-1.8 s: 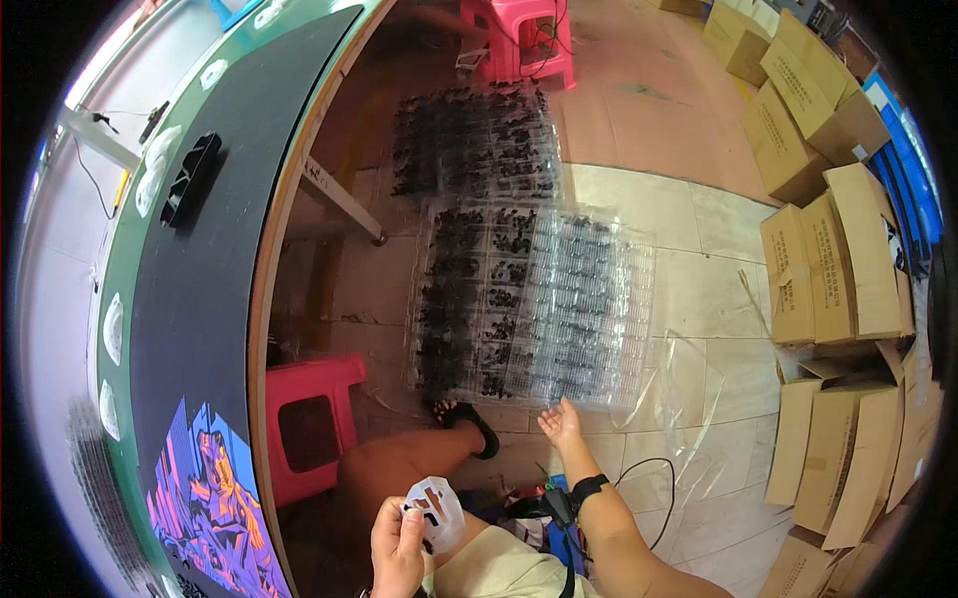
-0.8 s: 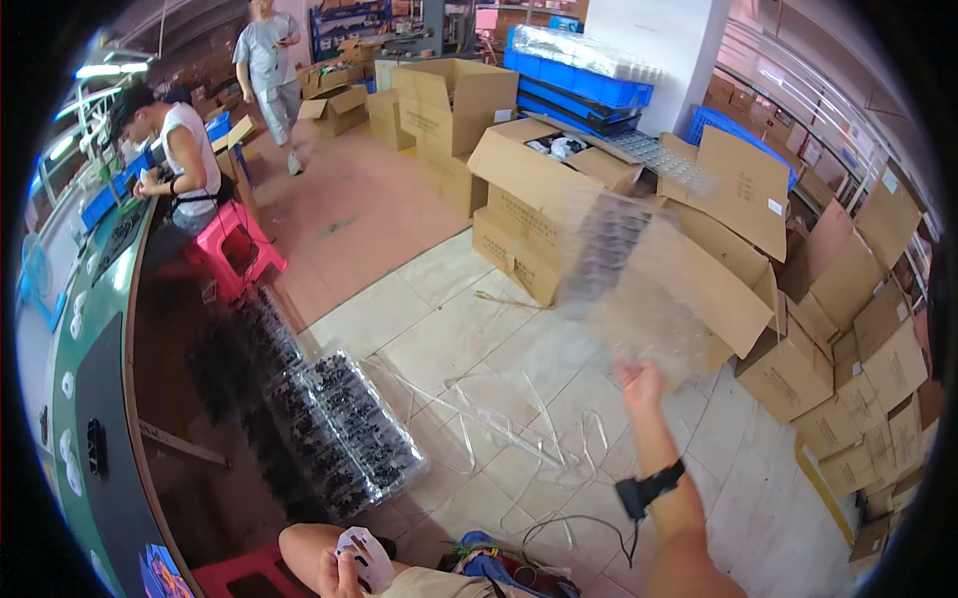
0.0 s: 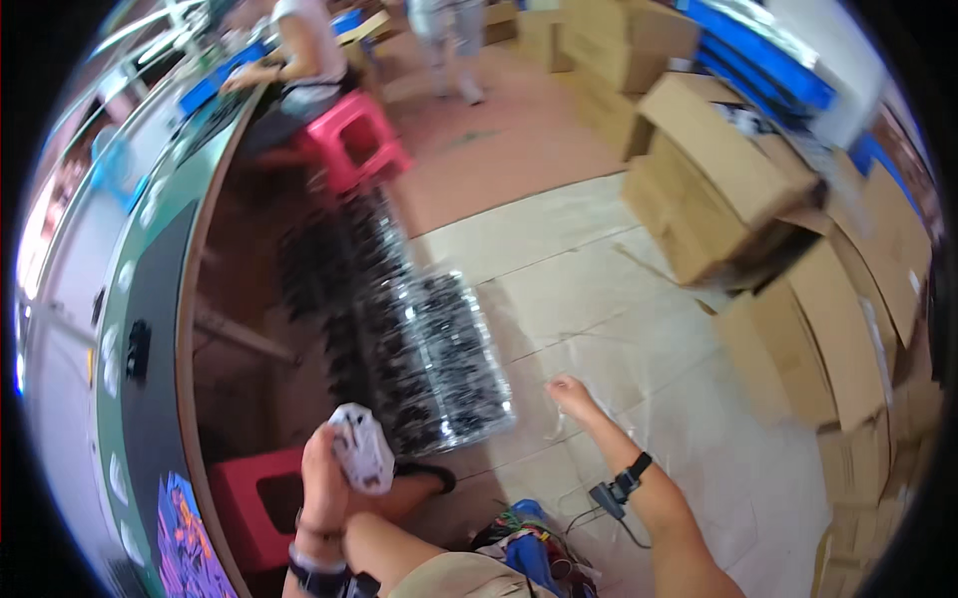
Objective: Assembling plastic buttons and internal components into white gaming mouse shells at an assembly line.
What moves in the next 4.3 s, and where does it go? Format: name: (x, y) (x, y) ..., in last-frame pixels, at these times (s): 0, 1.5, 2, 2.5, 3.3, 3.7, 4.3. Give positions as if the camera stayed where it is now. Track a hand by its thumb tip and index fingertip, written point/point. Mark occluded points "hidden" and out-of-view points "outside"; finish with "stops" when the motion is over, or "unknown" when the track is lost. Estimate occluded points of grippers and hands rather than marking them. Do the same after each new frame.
white mouse shell: (362, 448) (359, 450) (321, 427) (259, 510) (284, 588) (234, 528) (162, 440)
clear compartment parts tray: (431, 363) (404, 375) (371, 387) (289, 423) (243, 522) (235, 378) (263, 369)
left hand: (322, 430)/(345, 431) (341, 432)/(353, 435) (302, 416)/(313, 411) (240, 507)/(244, 493) (266, 592)/(269, 580) (214, 526)/(218, 519) (145, 439)/(150, 433)
right hand: (545, 383)/(548, 385) (546, 382)/(555, 359) (536, 368)/(547, 339) (474, 352)/(483, 307) (279, 428)/(272, 391) (196, 342)/(194, 307) (245, 294)/(245, 281)

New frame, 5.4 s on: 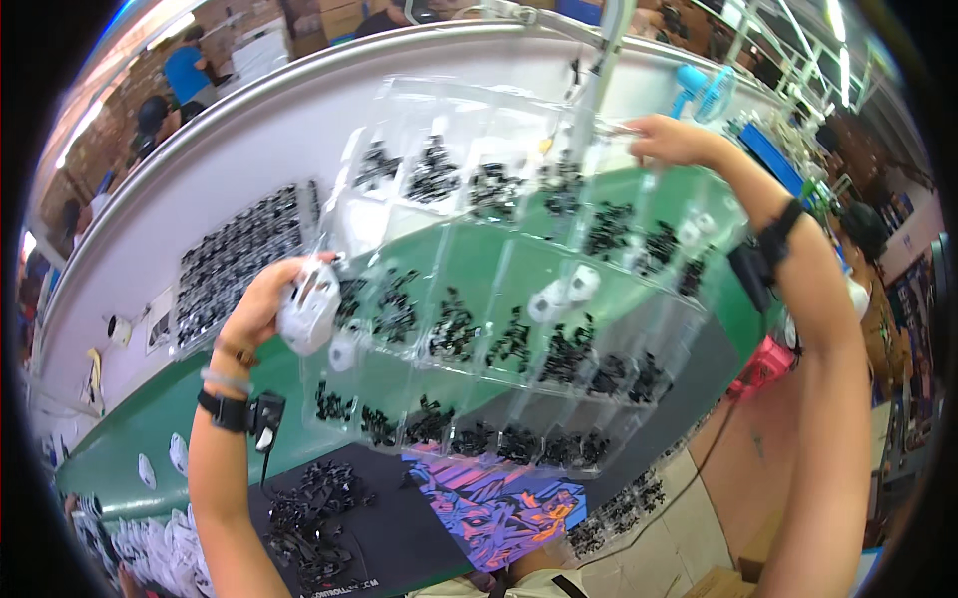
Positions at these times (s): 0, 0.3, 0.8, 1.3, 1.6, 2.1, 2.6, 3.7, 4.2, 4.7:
white mouse shell: (308, 305) (227, 387) (202, 391) (173, 431) (176, 427) (243, 358) (286, 338) (238, 367) (237, 358) (166, 375)
clear compartment parts tray: (501, 284) (359, 321) (313, 339) (300, 356) (307, 337) (393, 272) (436, 268) (403, 288) (391, 245) (320, 199)
left hand: (302, 264)/(331, 261) (205, 359)/(226, 340) (172, 383)/(183, 371) (141, 435)/(145, 416) (141, 434)/(145, 409) (209, 360)/(219, 349) (243, 333)/(257, 312) (191, 368)/(209, 338) (190, 356)/(206, 339) (124, 372)/(135, 356)
right hand: (631, 151)/(605, 132) (412, 146)/(395, 134) (548, 207)/(547, 196) (485, 365)/(486, 353) (533, 411)/(543, 389) (581, 272)/(583, 253) (628, 265)/(631, 241) (612, 307)/(614, 293) (603, 290)/(596, 284) (539, 238)/(538, 237)

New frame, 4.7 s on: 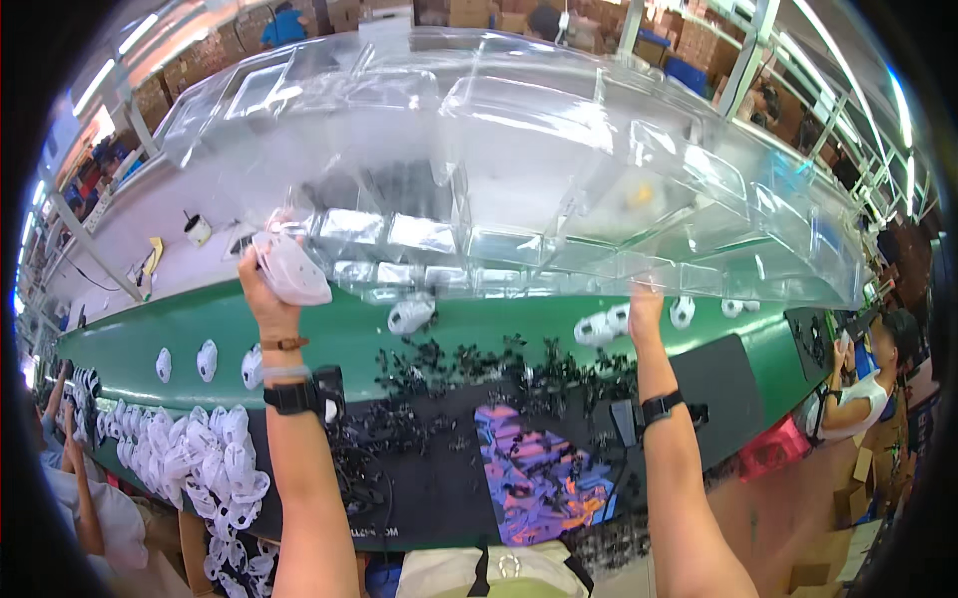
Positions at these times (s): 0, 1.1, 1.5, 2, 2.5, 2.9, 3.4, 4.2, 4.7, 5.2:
white mouse shell: (290, 268) (561, 290) (597, 416) (645, 597) outside outside (628, 464) (609, 445) stops
clear compartment parts tray: (494, 179) (770, 564) outside outside hidden hidden hidden hidden hidden hidden
left hand: (247, 248)/(264, 240) (610, 252)/(626, 253) (659, 387)/(659, 409) (690, 574)/(685, 590) outside outside (503, 576)/(493, 559) outside (379, 539)/(370, 533) (380, 523)/(372, 517)
right hand: (632, 268)/(631, 268) outside outside outside unknown

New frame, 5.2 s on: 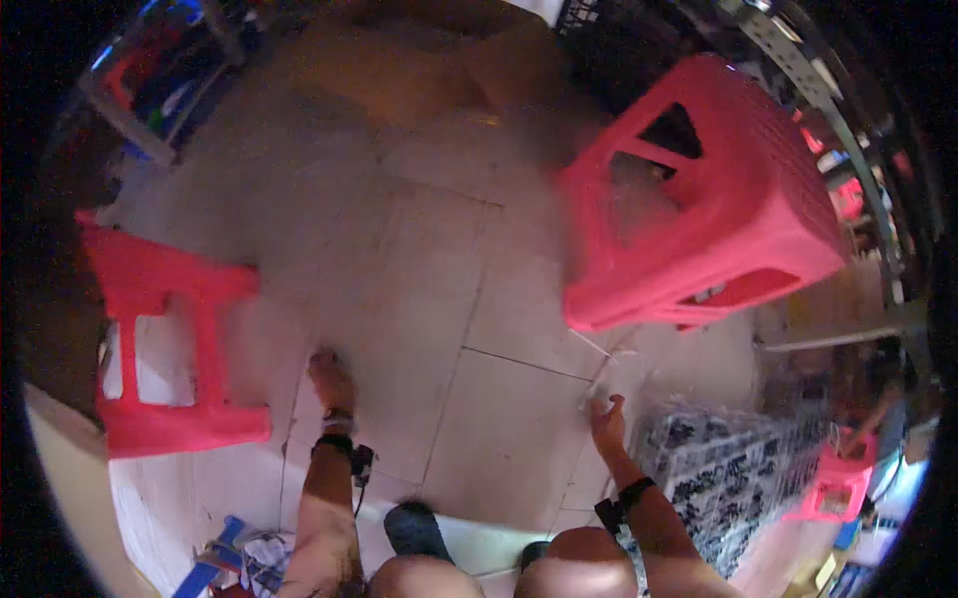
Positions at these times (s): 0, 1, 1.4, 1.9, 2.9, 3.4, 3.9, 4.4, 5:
heap of small black plastic buttons: (704, 71) (704, 71) (704, 71) (704, 71) (588, 129) (782, 221) (643, 162) (616, 183) (756, 269)
left hand: (340, 366)/(333, 348) outside unknown
right hand: (597, 412)/(603, 403) outside unknown

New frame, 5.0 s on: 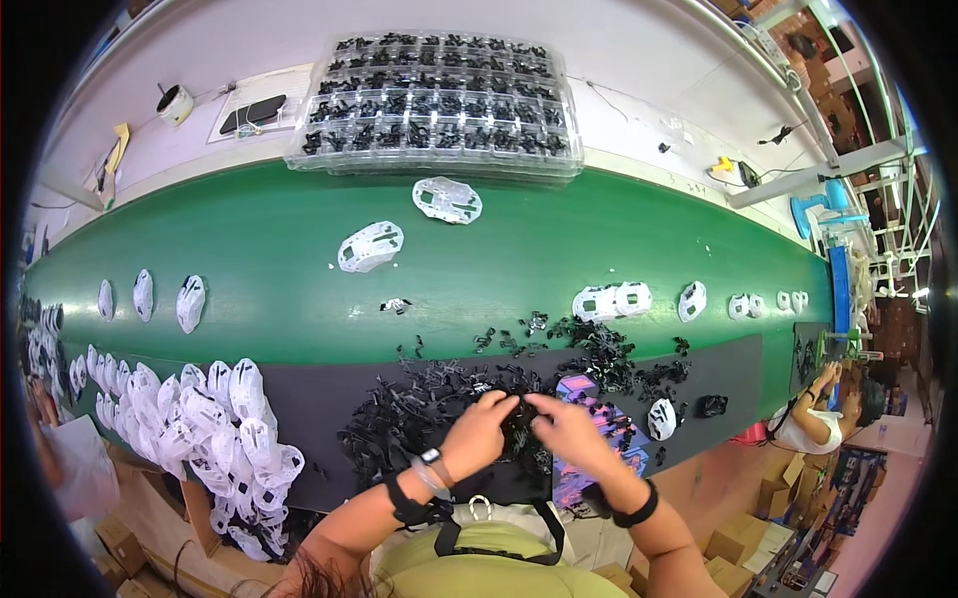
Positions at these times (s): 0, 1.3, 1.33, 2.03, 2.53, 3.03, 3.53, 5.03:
heap of small black plastic buttons: (516, 404) (537, 399) (539, 400) (523, 399) (535, 401) (528, 403) (518, 408) (537, 414)
left hand: (494, 425)/(513, 396) (514, 434)/(538, 401) (513, 435)/(534, 401) (445, 353)/(449, 338) (526, 430)/(527, 416) (461, 360)/(477, 339) (455, 354)/(468, 343) (506, 387)/(531, 356)
right hand: (544, 416)/(537, 393) (564, 412)/(567, 373) (568, 410)/(576, 370) (609, 358)/(609, 347) (599, 342)/(615, 333) (614, 341)/(622, 334) (663, 356)/(676, 339) (656, 367)/(661, 360)

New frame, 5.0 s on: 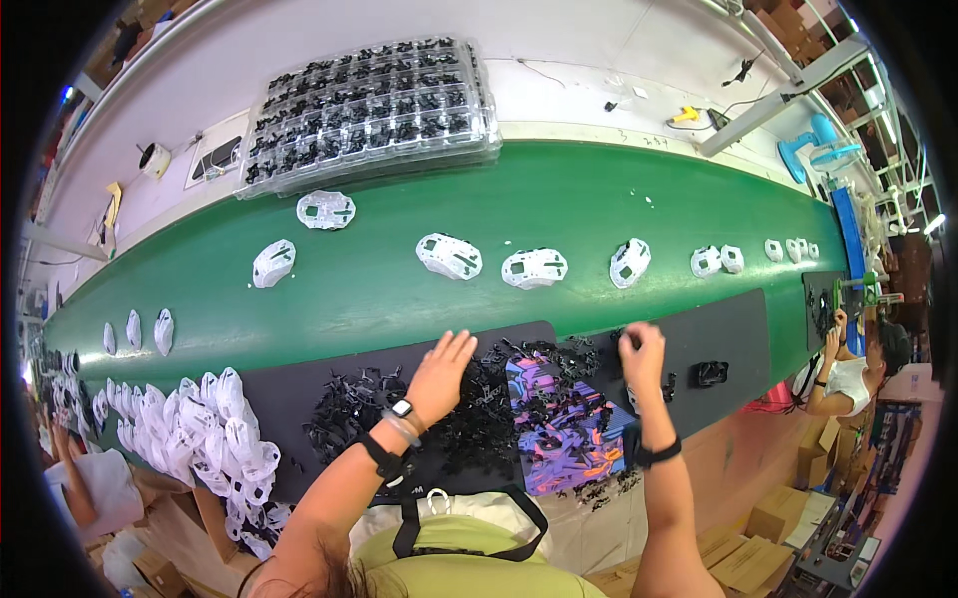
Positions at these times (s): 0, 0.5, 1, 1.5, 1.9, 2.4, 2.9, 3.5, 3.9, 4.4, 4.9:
heap of small black plastic buttons: (494, 401) (498, 415) (472, 411) stops
white mouse shell: (274, 263) (274, 263) (274, 263) (299, 246) (288, 252) (147, 444) hidden hidden hidden hidden hidden
white mouse shell: (325, 209) (325, 209) (325, 209) (325, 209) (351, 189) (175, 394) (191, 418) (196, 414) hidden hidden hidden
white mouse shell: (448, 256) (448, 256) (448, 256) (448, 256) (448, 256) (448, 256) (448, 256) (410, 242) (200, 418) hidden hidden
left hand: (450, 375)/(471, 341) (495, 382)/(513, 354) (363, 387)/(369, 356) (304, 281)/(277, 248) (294, 272)/(271, 256) (155, 441)/(147, 454) (163, 443)/(144, 439) (180, 460)/(161, 447) (197, 467)/(186, 457) (211, 467)/(186, 456) (358, 562)/(324, 558)
right hand: (624, 339)/(628, 331) (550, 395)/(560, 366) (374, 280)/(371, 247) (336, 251)/(322, 239) (365, 215)/(360, 206) (177, 401)/(174, 364) (211, 457)/(193, 423) (411, 272)/(427, 225) (231, 453)/(209, 425) (421, 509)/(417, 495) (529, 489)/(529, 483)

